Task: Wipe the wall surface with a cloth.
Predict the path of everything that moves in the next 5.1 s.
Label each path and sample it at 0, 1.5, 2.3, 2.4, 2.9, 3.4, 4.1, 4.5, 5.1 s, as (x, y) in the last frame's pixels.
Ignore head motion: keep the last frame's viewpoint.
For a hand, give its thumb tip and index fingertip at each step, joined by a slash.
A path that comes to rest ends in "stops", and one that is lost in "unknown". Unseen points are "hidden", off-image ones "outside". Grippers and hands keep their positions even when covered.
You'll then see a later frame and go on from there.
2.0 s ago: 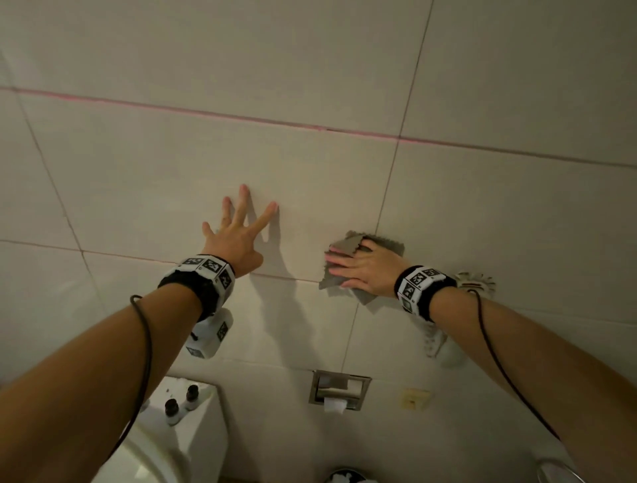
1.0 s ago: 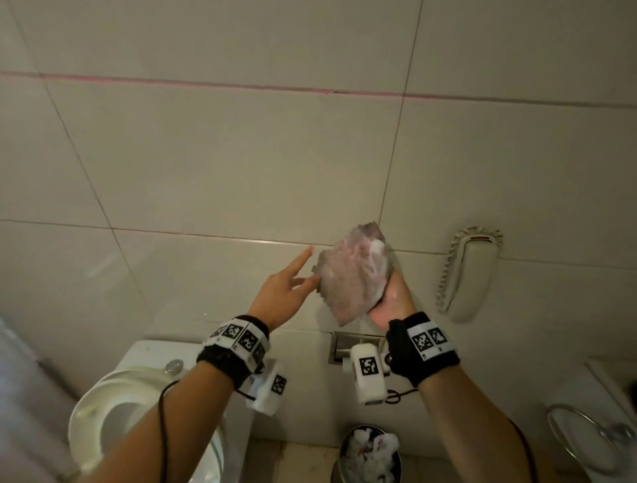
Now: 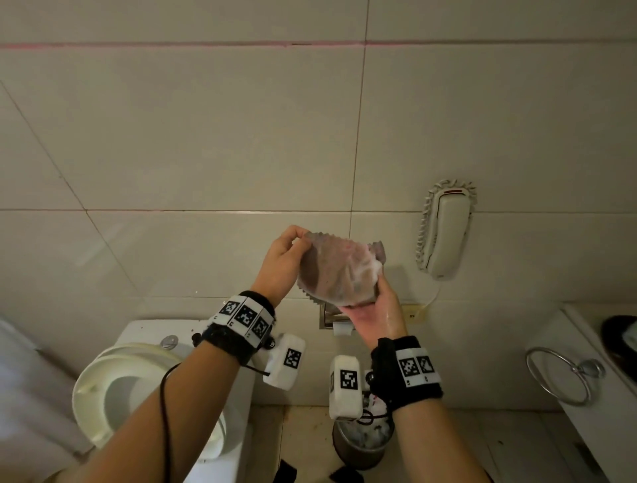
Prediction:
gray-brown cloth with zigzag edges: (339, 269) (305, 289) (302, 285) (300, 286) (309, 305) (316, 303) (313, 285) (288, 278) (281, 278)
left hand: (305, 240)/(312, 247) (283, 235)/(286, 244) (279, 237)/(283, 245) (281, 239)/(283, 247) (306, 266)/(318, 262) (319, 276)/(314, 269) (260, 209)/(262, 218) (253, 193)/(255, 201) (246, 216)/(229, 190)
right hand: (378, 266)/(356, 260) (336, 271)/(328, 262) (344, 264)/(349, 263) (330, 266)/(331, 265) (314, 268)/(308, 266) (328, 269)/(319, 268) (372, 272)/(355, 272) (327, 282)/(314, 293) (302, 282)/(296, 273)

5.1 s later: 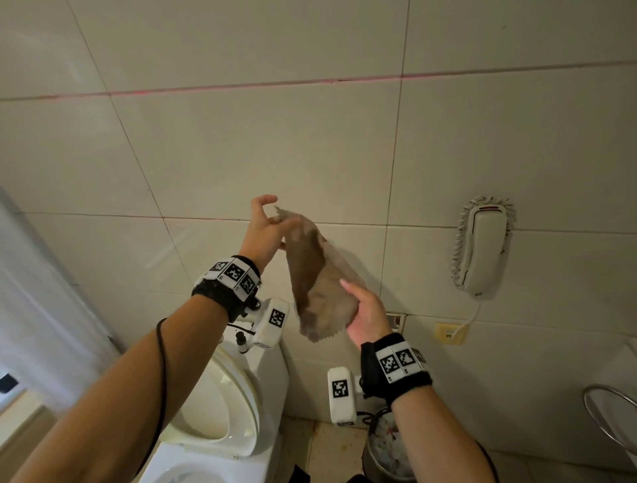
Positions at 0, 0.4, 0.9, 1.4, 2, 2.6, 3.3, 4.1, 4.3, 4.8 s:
gray-brown cloth with zigzag edges: (318, 279) (320, 275) (324, 267) (342, 253) (345, 253) (346, 240) (357, 221) (387, 181) (434, 121) outside
left hand: (292, 223)/(279, 201) (258, 254)/(257, 211) (266, 256)/(289, 247) (325, 228)/(327, 233) (342, 214)/(341, 221) (336, 219)/(342, 196) (348, 191)/(342, 195) (382, 175)/(386, 172) (381, 111)/(380, 87) outside
right hand: (337, 283)/(332, 277) (348, 267)/(346, 263) (339, 234)/(337, 225) (352, 208)/(352, 198) (381, 208)/(387, 199) (350, 224)/(352, 224) (376, 189)/(382, 183) (419, 158)/(389, 168) (463, 90)/(439, 99) outside

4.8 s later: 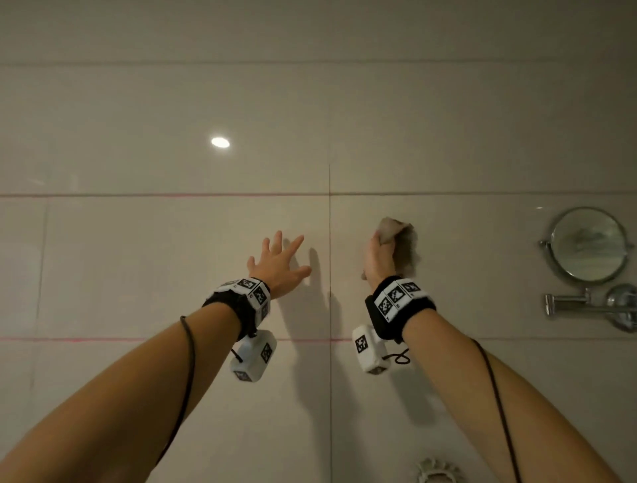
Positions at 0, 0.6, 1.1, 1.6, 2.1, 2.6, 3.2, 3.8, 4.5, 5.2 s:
gray-brown cloth with zigzag edges: (395, 239) (397, 205) (382, 202) (338, 202) (297, 202) (282, 202) (266, 202) (219, 202) (178, 202) (125, 202)
left hand: (309, 266)/(301, 235) (306, 246)/(295, 210) (299, 245)/(286, 206) (272, 246)/(260, 206) (236, 249)/(225, 208) (221, 251)/(212, 210) (206, 256)/(195, 214) (139, 255)/(128, 215) (114, 264)/(110, 222) (58, 262)/(53, 219)
right hand: (374, 231)/(387, 234) (365, 212)/(382, 198) (356, 203)/(367, 194) (315, 205)/(321, 194) (266, 211)/(283, 195) (251, 209)/(273, 196) (232, 210)/(254, 197) (184, 211)/(210, 197) (143, 211)/(169, 197) (95, 207)/(118, 196)

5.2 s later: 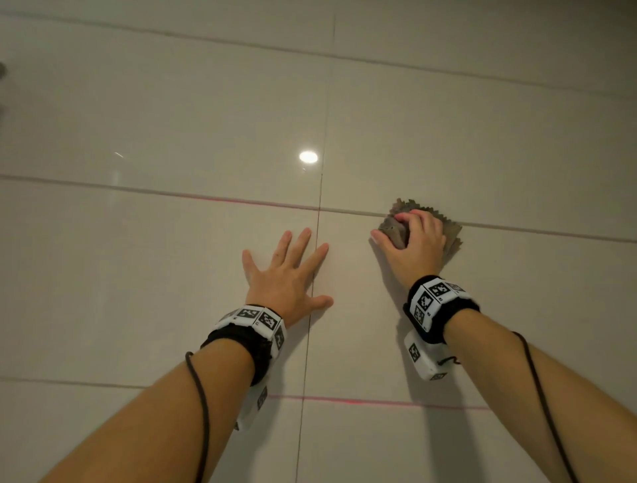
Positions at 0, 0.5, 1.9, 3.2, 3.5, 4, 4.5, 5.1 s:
gray-brown cloth with zigzag edges: (420, 229) (336, 220) (255, 211) (190, 204) (189, 207) (210, 183) (228, 187) (130, 227)
left hand: (333, 298)/(325, 241) (290, 297)/(284, 241) (175, 277)/(170, 223) (136, 272)/(122, 213) (136, 273)/(121, 214) (136, 273)/(123, 214) (137, 274)/(124, 214) (105, 289)/(97, 232)
right hand: (374, 231)/(395, 220) (295, 220)/(314, 209) (213, 213)/(238, 201) (154, 219)/(192, 191) (161, 218)/(182, 192) (210, 184)/(209, 181) (225, 188)/(233, 184) (122, 233)/(129, 229)

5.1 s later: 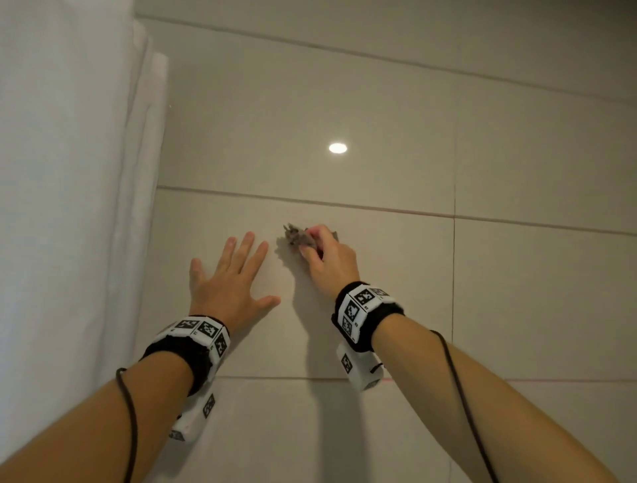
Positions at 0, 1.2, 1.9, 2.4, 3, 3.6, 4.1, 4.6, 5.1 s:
gray-brown cloth with zigzag edges: (306, 238) outside outside outside outside outside outside outside outside
left hand: (280, 294)/(264, 241) outside/(596, 390) outside outside outside outside outside outside outside
right hand: (302, 244)/(302, 239) outside outside outside outside outside outside outside outside

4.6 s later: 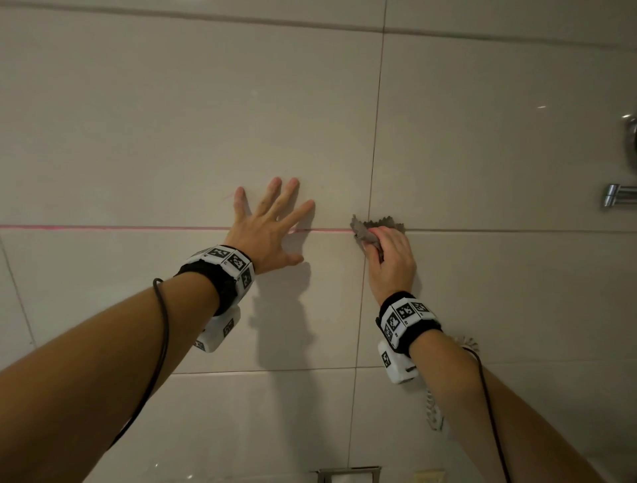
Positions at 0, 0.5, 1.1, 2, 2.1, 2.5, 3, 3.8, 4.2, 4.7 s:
gray-brown cloth with zigzag edges: (374, 232) (362, 241) (337, 239) (292, 240) (288, 240) (272, 240) (249, 240) (197, 239) (194, 239) (168, 238)
left hand: (304, 258)/(311, 199) (304, 258)/(313, 202) (283, 258)/(296, 199) (247, 230)/(251, 193) (243, 228)/(250, 193) (211, 222)/(216, 185) (183, 232)/(182, 180) (137, 259)/(135, 191) (135, 259)/(132, 194) (108, 257)/(98, 191)
right hand: (369, 243)/(371, 233) (361, 258)/(362, 234) (337, 253)/(337, 232) (282, 252)/(295, 230) (279, 252)/(290, 230) (256, 251)/(273, 231) (233, 249)/(253, 231) (180, 249)/(203, 231) (174, 246)/(199, 231) (149, 248)/(176, 232)

